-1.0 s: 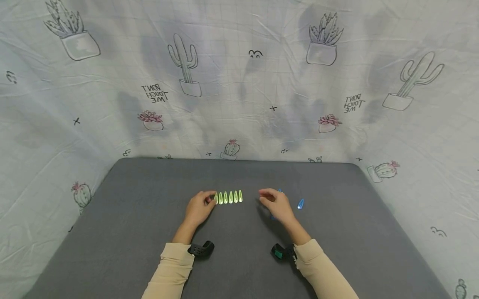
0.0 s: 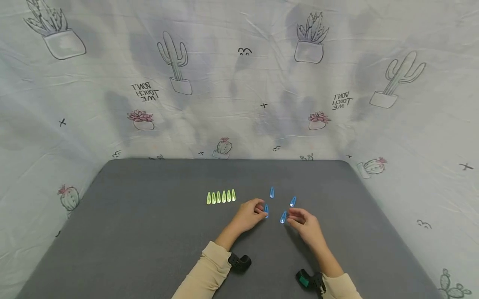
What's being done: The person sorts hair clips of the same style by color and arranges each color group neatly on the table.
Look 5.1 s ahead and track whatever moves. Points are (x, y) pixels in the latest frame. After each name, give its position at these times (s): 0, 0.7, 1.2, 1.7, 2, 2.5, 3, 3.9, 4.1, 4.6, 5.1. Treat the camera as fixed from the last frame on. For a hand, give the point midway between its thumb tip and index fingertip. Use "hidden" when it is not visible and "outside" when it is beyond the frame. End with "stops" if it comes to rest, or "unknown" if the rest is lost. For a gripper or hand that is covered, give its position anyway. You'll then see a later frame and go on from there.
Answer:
blue snap hair clip: (266, 210) (267, 209) (267, 207) (262, 209) (247, 208) (216, 210) (210, 213) stops
blue snap hair clip: (284, 217) (283, 217) (284, 217) (284, 217) (285, 217) (284, 217) (284, 217) (284, 217) (283, 217) (271, 216) (238, 215)
left hand: (264, 210) (265, 210) (266, 209) (260, 208) (245, 207) (213, 208) (207, 211) stops
right hand: (286, 216) (282, 216) (283, 216) (283, 216) (284, 216) (284, 217) (284, 217) (283, 217) (283, 217) (269, 215) (236, 212)

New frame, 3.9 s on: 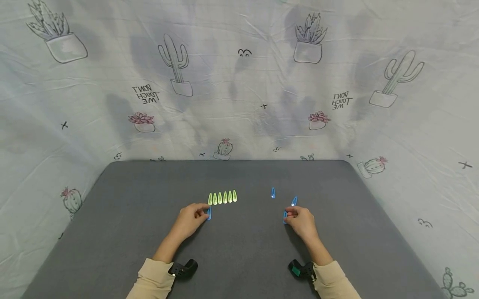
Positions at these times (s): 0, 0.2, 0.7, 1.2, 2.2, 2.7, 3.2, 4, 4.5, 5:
blue snap hair clip: (285, 217) (285, 216) (272, 216) (240, 215) (212, 213) stops
right hand: (284, 216) (284, 217) (271, 214) (238, 212) (212, 210) (212, 211) (235, 202) (286, 199) (297, 201) (295, 201)

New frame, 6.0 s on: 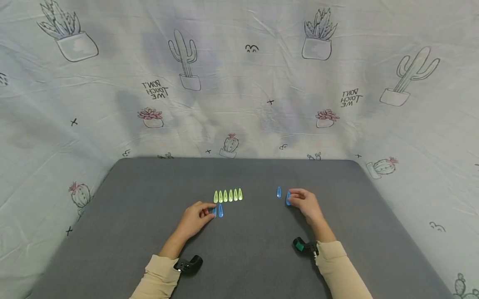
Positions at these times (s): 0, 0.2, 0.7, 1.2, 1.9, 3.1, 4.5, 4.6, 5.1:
blue snap hair clip: (288, 198) (281, 201) (258, 207) (241, 210) (226, 209) stops
right hand: (288, 196) (281, 198) (257, 206) (239, 208) (224, 207) (232, 201) (280, 191) stops

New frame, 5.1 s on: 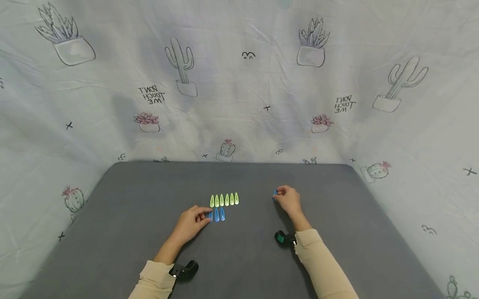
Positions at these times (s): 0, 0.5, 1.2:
blue snap hair clip: (275, 194) (274, 194) (259, 198)
right hand: (274, 194) (272, 194) (259, 196)

